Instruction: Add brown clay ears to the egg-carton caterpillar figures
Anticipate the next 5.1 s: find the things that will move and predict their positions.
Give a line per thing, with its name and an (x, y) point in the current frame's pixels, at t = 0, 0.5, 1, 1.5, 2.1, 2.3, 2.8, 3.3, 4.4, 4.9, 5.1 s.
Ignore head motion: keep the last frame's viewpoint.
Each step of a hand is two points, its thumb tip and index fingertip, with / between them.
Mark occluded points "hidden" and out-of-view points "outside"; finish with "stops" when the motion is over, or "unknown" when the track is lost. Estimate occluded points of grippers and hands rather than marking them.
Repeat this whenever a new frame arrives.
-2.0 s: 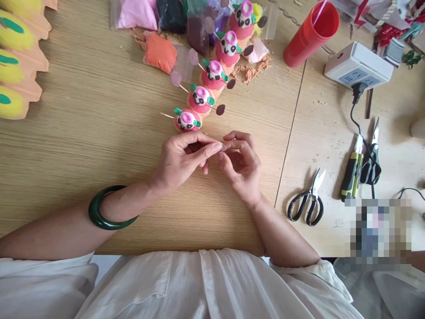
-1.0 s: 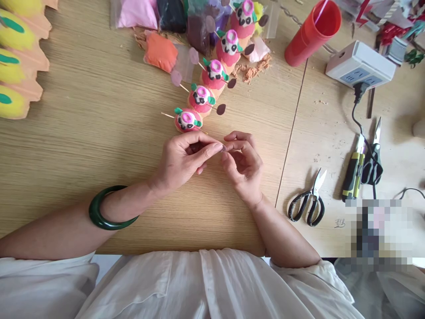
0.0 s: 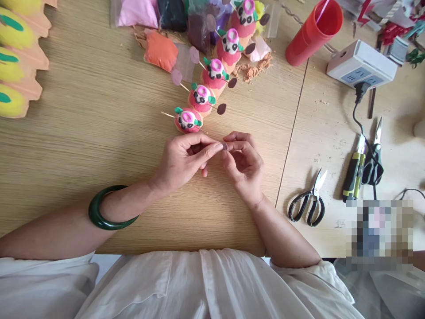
right hand: (220, 153)/(223, 153) (227, 149)/(228, 151) (225, 150)/(226, 154) (221, 152)/(223, 153) (221, 152)/(221, 153) (223, 150)/(223, 151) (227, 148)/(227, 150) stops

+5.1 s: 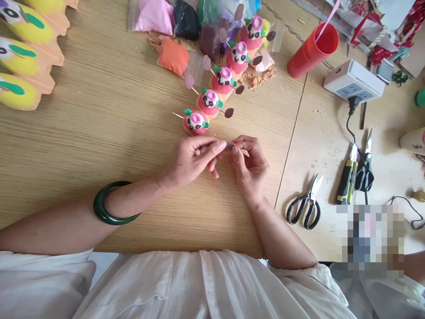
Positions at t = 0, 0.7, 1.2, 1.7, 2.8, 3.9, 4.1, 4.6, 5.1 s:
small brown clay piece: (230, 145) (226, 147) (228, 146) (238, 141) (214, 133) (216, 135) (215, 135) (215, 134) (208, 136)
left hand: (229, 145)/(223, 157) (226, 144)/(225, 151) (226, 142)/(225, 150) (229, 149)/(229, 157) (209, 133)/(207, 149) (215, 131)/(209, 143) (213, 129)/(207, 144) (211, 132)/(207, 144) (209, 129)/(205, 142)
right hand: (233, 148)/(232, 151) (225, 153)/(224, 154) (228, 151)/(227, 155) (238, 144)/(236, 149) (213, 135)/(215, 146) (231, 132)/(219, 149) (232, 134)/(219, 147) (217, 136)/(218, 137) (215, 141)/(207, 137)

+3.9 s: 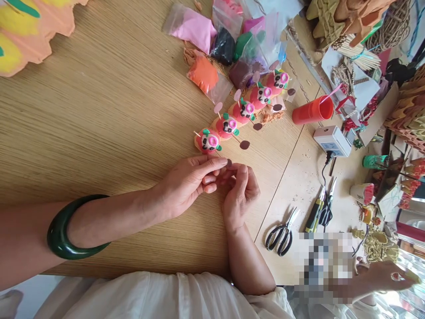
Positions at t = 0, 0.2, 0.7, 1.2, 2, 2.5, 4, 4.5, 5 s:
small brown clay piece: (228, 163) (228, 163) (228, 162) (222, 163) (224, 166) (229, 168) (234, 170) (235, 170) (237, 169)
left hand: (232, 162)/(221, 171) (230, 159)/(219, 170) (224, 159)/(219, 171) (223, 155)/(218, 169) (227, 159)/(224, 175) (228, 165)/(227, 172) (225, 162)/(231, 169) (230, 159)/(234, 168) (227, 164)/(237, 174)
right hand: (243, 164)/(226, 174) (244, 166)/(227, 172) (231, 165)/(230, 165) (226, 168)/(222, 165) (227, 167)/(230, 165) (236, 158)/(221, 161) (237, 172)/(235, 171) (237, 173)/(237, 169) (237, 172)/(239, 167)

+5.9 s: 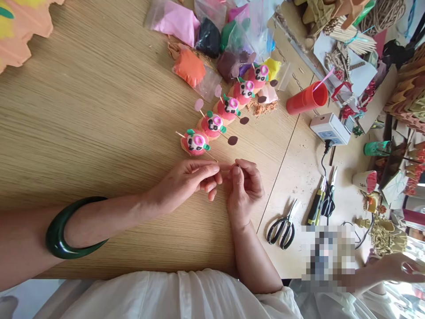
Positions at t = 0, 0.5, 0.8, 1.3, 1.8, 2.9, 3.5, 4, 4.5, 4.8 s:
small brown clay piece: (236, 165) (225, 171) (226, 171) (226, 173) (222, 173) (225, 174) (225, 173) (226, 180) (230, 171) (229, 170)
left hand: (221, 166)/(224, 183) (226, 168)/(221, 182) (228, 166)/(221, 185) (227, 170)/(224, 185) (226, 170)/(218, 190) (227, 174)/(224, 183) (225, 169)/(218, 190) (228, 178)/(225, 190) (212, 163)/(221, 164) (214, 159)/(216, 165)
right hand: (235, 168)/(234, 162) (231, 173)/(227, 160) (228, 176)/(225, 174) (227, 176)/(222, 167) (226, 176)/(222, 169) (228, 178)/(224, 169) (226, 177)/(223, 173) (222, 184)/(221, 178) (230, 175)/(230, 174) (228, 174)/(228, 173)

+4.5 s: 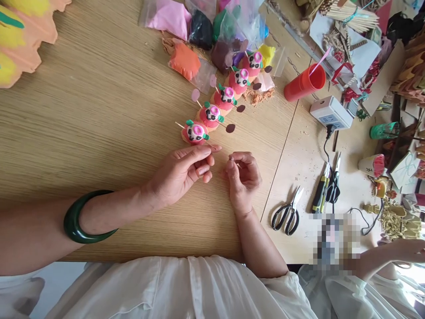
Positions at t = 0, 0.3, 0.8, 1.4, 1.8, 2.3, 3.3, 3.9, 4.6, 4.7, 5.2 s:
small brown clay piece: (230, 158) (229, 158) (228, 158) (228, 159) (225, 162) (225, 163) (225, 165) (222, 161) (223, 162) (223, 167) (225, 168)
left hand: (213, 151)/(221, 152) (214, 148)/(216, 154) (215, 151)/(214, 159) (217, 156)/(218, 171) (222, 159)/(222, 166) (225, 163)/(220, 174) (225, 169)/(226, 169) (221, 155)/(218, 174) (226, 163)/(223, 174) (227, 166)/(218, 180) (224, 167)/(218, 180)
right hand: (230, 162)/(230, 161) (229, 161)/(228, 161) (227, 162)/(226, 160) (227, 162)/(225, 160) (230, 162)/(225, 152) (219, 170)/(219, 164) (231, 166)/(224, 158) (224, 166)/(220, 162) (228, 165)/(222, 152) (226, 169)/(218, 157) (230, 171)/(223, 163)

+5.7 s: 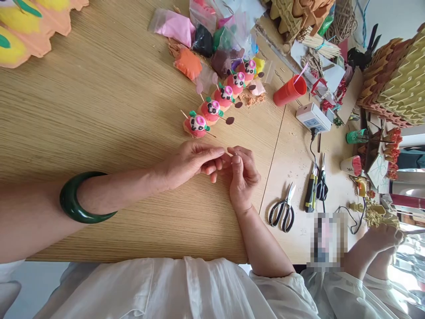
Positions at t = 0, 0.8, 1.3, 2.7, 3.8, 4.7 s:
left hand: (229, 149)/(223, 167) (228, 150)/(217, 172) (228, 150)/(219, 170) (228, 154)/(218, 168) (224, 154)/(226, 162) (225, 157)/(219, 162)
right hand: (235, 158)/(226, 152) (228, 162)/(226, 155) (229, 162)/(226, 155) (234, 159)/(228, 153) (230, 156)/(228, 162) (231, 157)/(229, 154)

